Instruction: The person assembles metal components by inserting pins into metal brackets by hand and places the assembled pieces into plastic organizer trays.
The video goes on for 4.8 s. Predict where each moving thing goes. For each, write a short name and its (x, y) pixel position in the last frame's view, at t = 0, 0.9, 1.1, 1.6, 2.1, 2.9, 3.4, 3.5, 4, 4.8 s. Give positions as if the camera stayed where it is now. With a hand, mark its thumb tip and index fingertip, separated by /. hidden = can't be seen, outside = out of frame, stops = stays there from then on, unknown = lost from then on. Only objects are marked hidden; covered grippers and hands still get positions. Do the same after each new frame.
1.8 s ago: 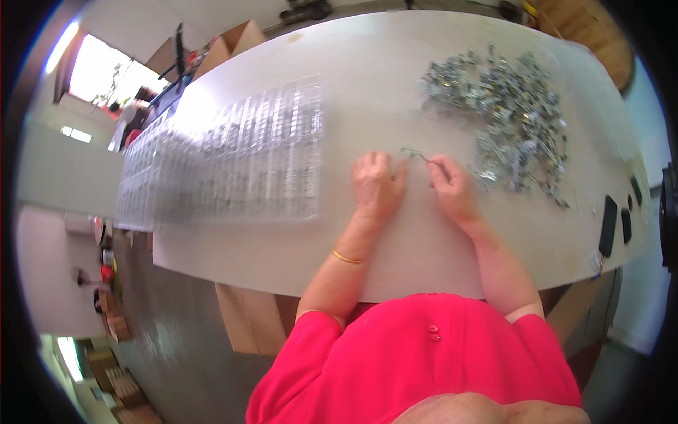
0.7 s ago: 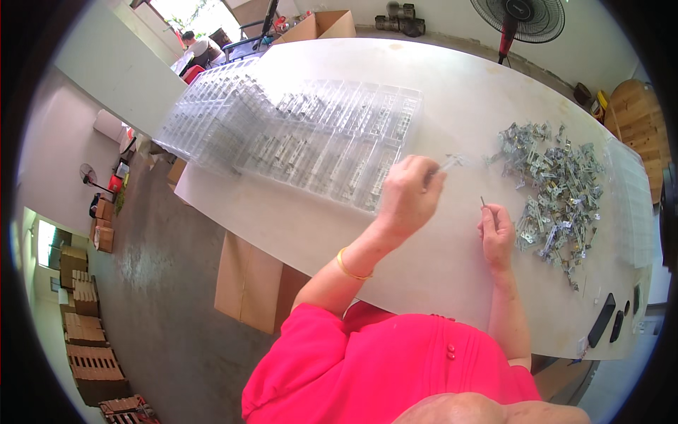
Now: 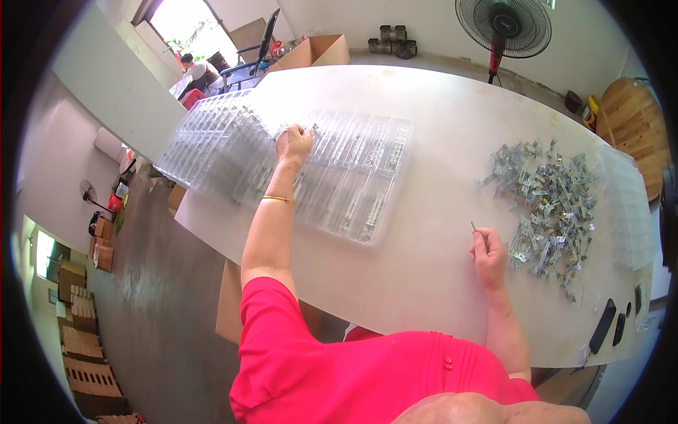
thin metal pin tool: (474, 227) (471, 228) (471, 227) (469, 229) (461, 227) (457, 233) (476, 225) (488, 223) (505, 221) (495, 217)
slotted metal bracket with brass fitting: hidden hidden hidden hidden hidden (476, 193) (468, 202) (474, 203) (451, 216) (435, 231)
slotted silver metal bracket: hidden hidden hidden hidden hidden hidden hidden hidden (485, 201) (468, 214)
left hand: (309, 130)/(303, 135) (314, 135)/(310, 133) (314, 137)/(311, 135) (314, 135)/(312, 131) (416, 130)/(408, 128) (466, 199)/(466, 192) (462, 199)/(462, 195) (461, 197)/(462, 199) (436, 216)/(440, 220) (424, 234)/(427, 239)
right hand: (476, 234)/(474, 236) (473, 234)/(472, 235) (472, 235)/(472, 235) (472, 237)/(472, 238) (464, 237)/(465, 236) (461, 237)/(459, 236) (483, 230)/(477, 234) (493, 227)/(487, 231) (508, 226)/(502, 228) (502, 224)/(497, 222)

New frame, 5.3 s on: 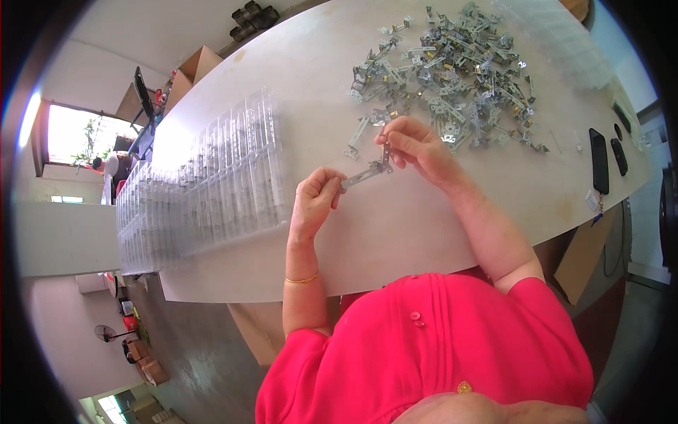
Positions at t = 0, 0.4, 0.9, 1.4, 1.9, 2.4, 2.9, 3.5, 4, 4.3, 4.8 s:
thin metal pin tool: (381, 136) (379, 138) (382, 124) (379, 135) (382, 133) (382, 135) (364, 149) (366, 152) (376, 156) (385, 141) (367, 156)
slotted metal bracket with brass fitting: (362, 176) (361, 176) (361, 184) (359, 182) (372, 178) (353, 162) (352, 156) (357, 158) (371, 167) (358, 159) (348, 160)
slotted metal bracket with brass fitting: (386, 155) (384, 153) (393, 150) (394, 159) (384, 151) (373, 144) stops
left hand: (337, 179)/(345, 181) (330, 176)/(335, 175) (335, 188)/(342, 189) (333, 183)/(332, 185) (368, 185)/(361, 180) (352, 166)/(355, 169) (347, 164)/(357, 171) (355, 167)/(355, 171) (369, 173)/(363, 175) (355, 168)/(361, 173) (339, 167)/(351, 173)
right hand: (393, 131)/(386, 135) (390, 137)/(384, 139) (392, 125)/(387, 130) (388, 137)/(391, 136) (394, 134)/(395, 132) (391, 135)/(394, 132) (378, 152)/(378, 148) (376, 160)/(375, 152) (384, 160)/(383, 157) (391, 147)/(391, 146) (378, 162)/(379, 163)

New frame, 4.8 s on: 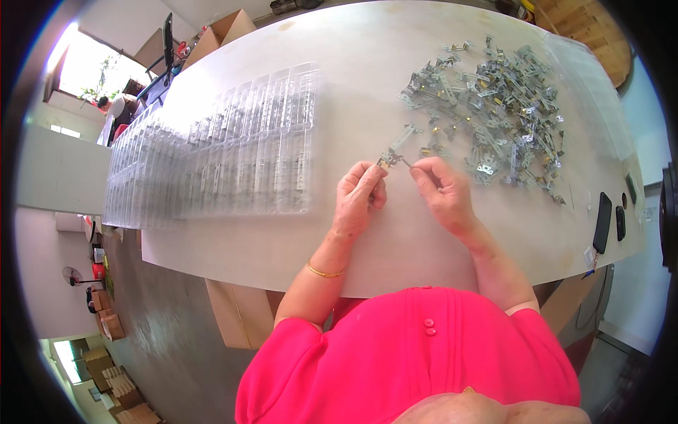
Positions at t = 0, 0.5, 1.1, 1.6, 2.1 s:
slotted metal bracket with brass fitting: (385, 162) (389, 169) (405, 186) (401, 182) (400, 171)
left hand: (374, 167)/(383, 175) (380, 173)/(383, 178) (390, 186)/(389, 191) (390, 181)/(392, 192) (371, 170)/(393, 164)
right hand: (415, 173)/(416, 174) (415, 174)/(417, 173) (418, 173)/(410, 178) (430, 167)/(430, 167) (430, 163)/(426, 164)

